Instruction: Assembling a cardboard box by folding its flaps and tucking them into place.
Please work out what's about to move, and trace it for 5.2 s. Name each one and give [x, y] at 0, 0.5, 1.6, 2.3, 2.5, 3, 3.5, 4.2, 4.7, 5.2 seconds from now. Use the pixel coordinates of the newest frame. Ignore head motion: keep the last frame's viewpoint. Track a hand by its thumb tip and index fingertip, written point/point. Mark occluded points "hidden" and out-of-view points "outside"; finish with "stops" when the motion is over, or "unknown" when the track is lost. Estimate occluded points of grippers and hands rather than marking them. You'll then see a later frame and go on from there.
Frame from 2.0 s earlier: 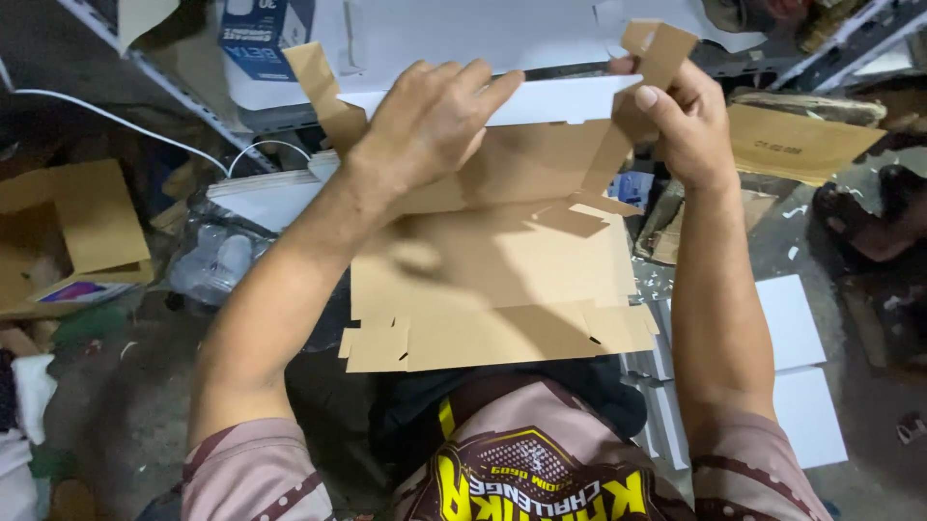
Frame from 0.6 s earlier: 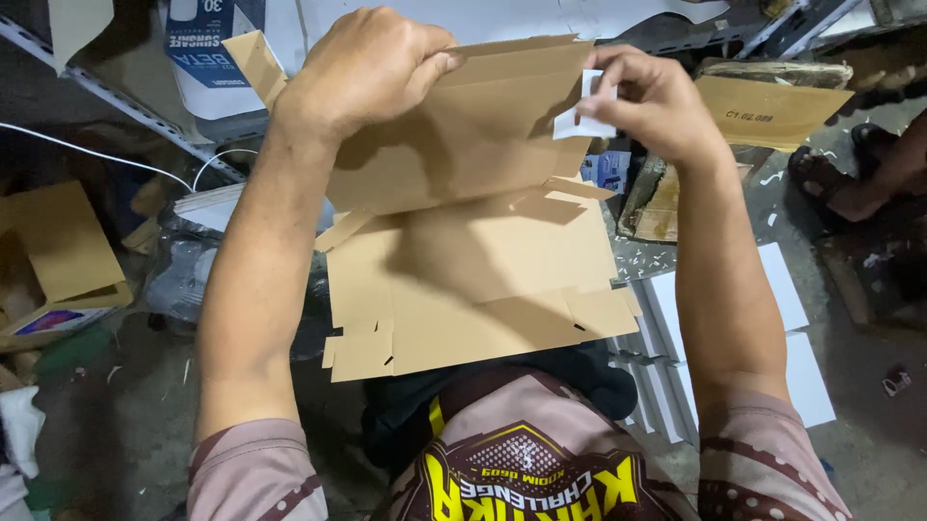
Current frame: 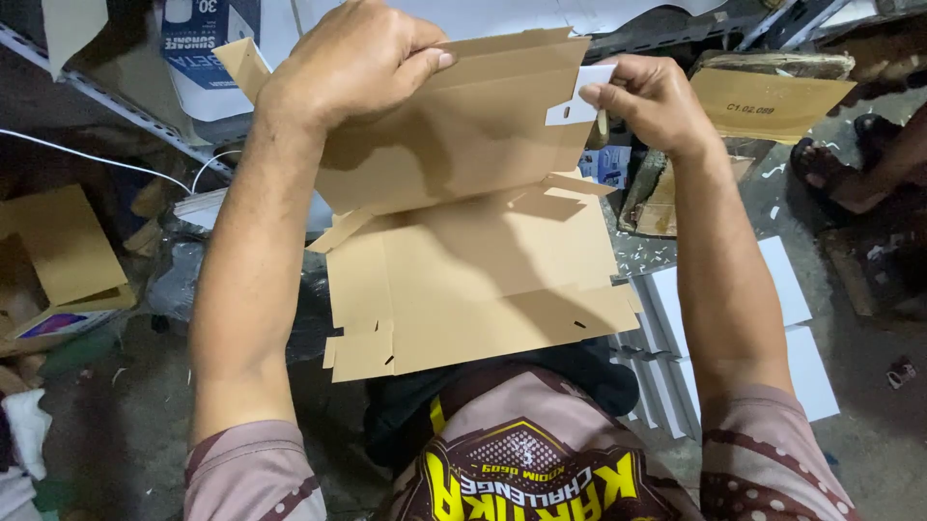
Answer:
brown and white folding cardboard box: [461, 214] [460, 216] [435, 231] [442, 226] [443, 224] [440, 224] [447, 222] [446, 225] [449, 224] [452, 218]
left hand: [438, 58]/[390, 70] [439, 60]/[389, 70] [235, 43]/[230, 12] [263, 105]/[274, 87] [290, 111]/[285, 89] [279, 84]/[273, 74] [306, 128]/[304, 115] [294, 111]/[307, 132] [276, 120]/[282, 120] [273, 84]/[283, 88]
right hand: [583, 92]/[586, 98] [595, 71]/[590, 89] [558, 25]/[565, 51] [557, 7]/[563, 36] [559, 9]/[565, 33] [560, 10]/[566, 33] [558, 13]/[564, 34] [558, 18]/[565, 36] [570, 25]/[572, 37] [608, 176]/[623, 133]

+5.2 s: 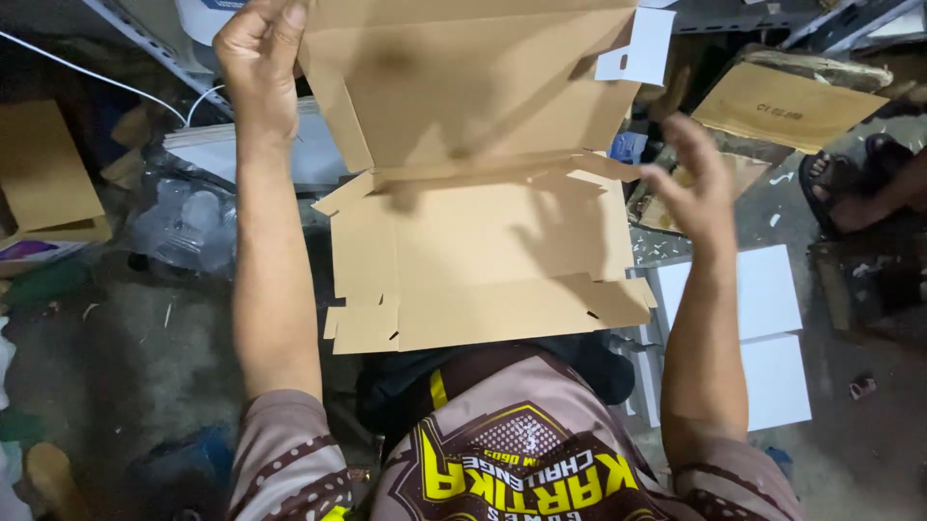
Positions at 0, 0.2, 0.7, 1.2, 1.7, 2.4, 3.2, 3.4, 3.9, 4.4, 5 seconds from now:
left hand: [299, 7]/[308, 14] [315, 21]/[307, 45] [368, 134]/[365, 137] [376, 131]/[375, 118] [376, 127]/[377, 111] [381, 125]/[379, 111] [592, 166]/[565, 184] stops
right hand: [648, 162]/[671, 118] [633, 179]/[629, 165] [628, 160]/[615, 148] [623, 154]/[617, 145] [619, 167]/[617, 186] [579, 197]/[578, 182] [580, 200]/[579, 180] [585, 204]/[578, 183] [634, 330]/[625, 354] [630, 290]/[628, 318] [594, 225]/[609, 249]

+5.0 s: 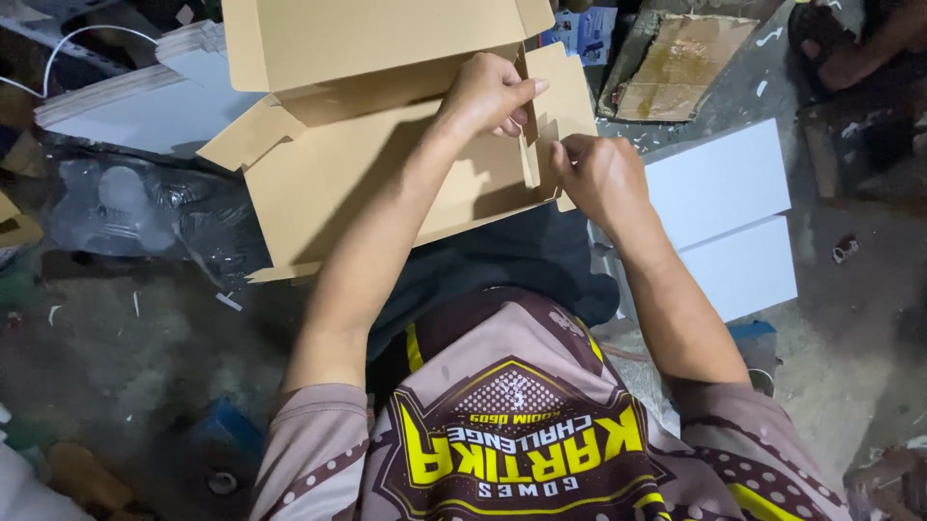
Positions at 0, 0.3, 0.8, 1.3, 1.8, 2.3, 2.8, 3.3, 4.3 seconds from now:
left hand: [544, 84]/[524, 107] [530, 85]/[520, 115] [521, 48]/[522, 79] [533, 60]/[521, 83] [554, 67]/[533, 108] [562, 84]/[534, 118] [567, 126]/[537, 146] [563, 98]/[537, 120] [563, 209]/[542, 186]
right hand: [557, 148]/[577, 174] [553, 144]/[573, 171] [547, 144]/[568, 169] [545, 141]/[561, 165] [546, 140]/[566, 168] [547, 142]/[570, 173] [547, 148]/[562, 171] [541, 147]/[558, 152] [532, 58]/[535, 53]

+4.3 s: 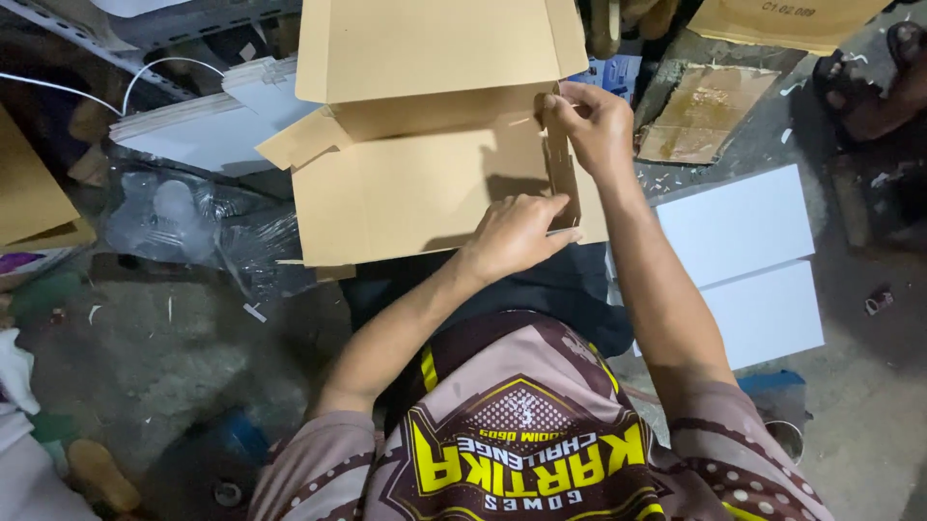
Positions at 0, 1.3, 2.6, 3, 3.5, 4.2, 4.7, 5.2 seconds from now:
left hand: [578, 235]/[560, 213] [559, 236]/[566, 235] [549, 238]/[556, 238] [550, 236]/[555, 240] [551, 237]/[552, 242] [402, 284]/[400, 282] [385, 285]/[387, 284] [370, 328]/[369, 311]
right hand: [554, 98]/[558, 94] [572, 237]/[579, 216] [562, 184]/[587, 182] [571, 168]/[576, 173] [570, 162]/[580, 165] [579, 149]/[578, 143] [448, 277]/[440, 270] [422, 282]/[424, 278]

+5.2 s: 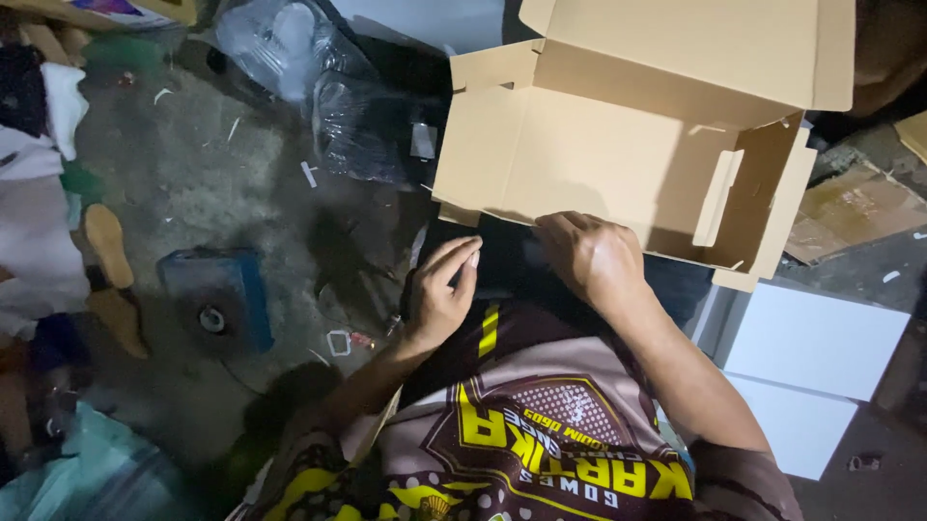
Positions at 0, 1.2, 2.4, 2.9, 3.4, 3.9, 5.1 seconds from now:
brown and white folding cardboard box: [646, 117] [649, 119] [656, 119] [662, 120] [661, 124] [665, 123] [669, 119]
left hand: [473, 256]/[482, 239] [509, 221]/[494, 234] [483, 228]/[475, 232] [510, 56]/[497, 43] [552, 61]/[493, 83] [548, 90]/[499, 108] [530, 65]/[491, 88]
right hand: [545, 239]/[548, 235] [517, 241]/[501, 195] [521, 233]/[503, 189] [521, 243]/[503, 190] [529, 243]/[503, 195] [523, 233]/[507, 190] [497, 188]/[522, 193]

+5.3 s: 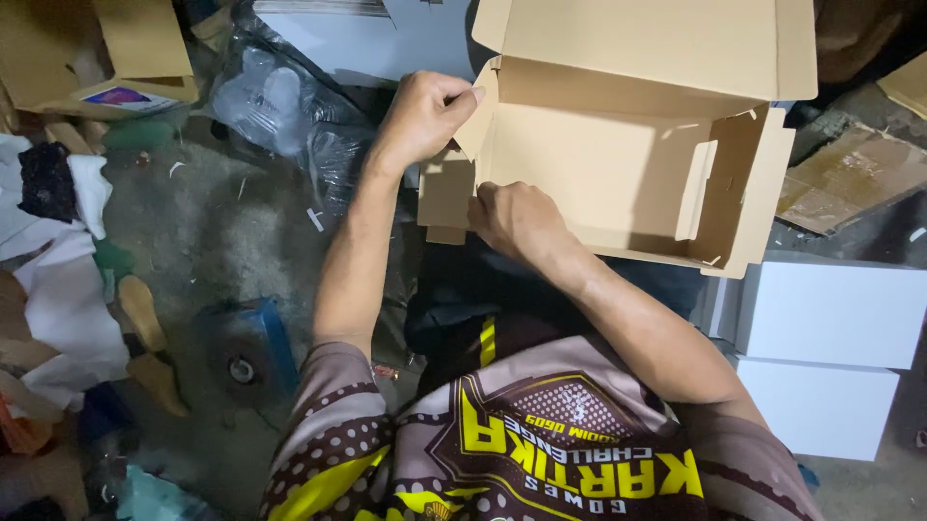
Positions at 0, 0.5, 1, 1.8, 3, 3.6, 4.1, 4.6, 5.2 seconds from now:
left hand: [477, 90]/[440, 113] [486, 115]/[458, 137] [498, 130]/[496, 116] [486, 140]/[479, 135] [480, 177]/[472, 188] [483, 171]/[479, 134] [488, 127]/[490, 79] [497, 134]/[486, 67] [486, 144]/[486, 82]
right hand: [473, 207]/[492, 210] [472, 209]/[487, 209] [484, 206]/[500, 216] [482, 197]/[496, 212] [496, 154]/[490, 154] [798, 112]/[777, 109] [817, 152]/[762, 99] [788, 165]/[760, 124] [774, 137]/[764, 114]

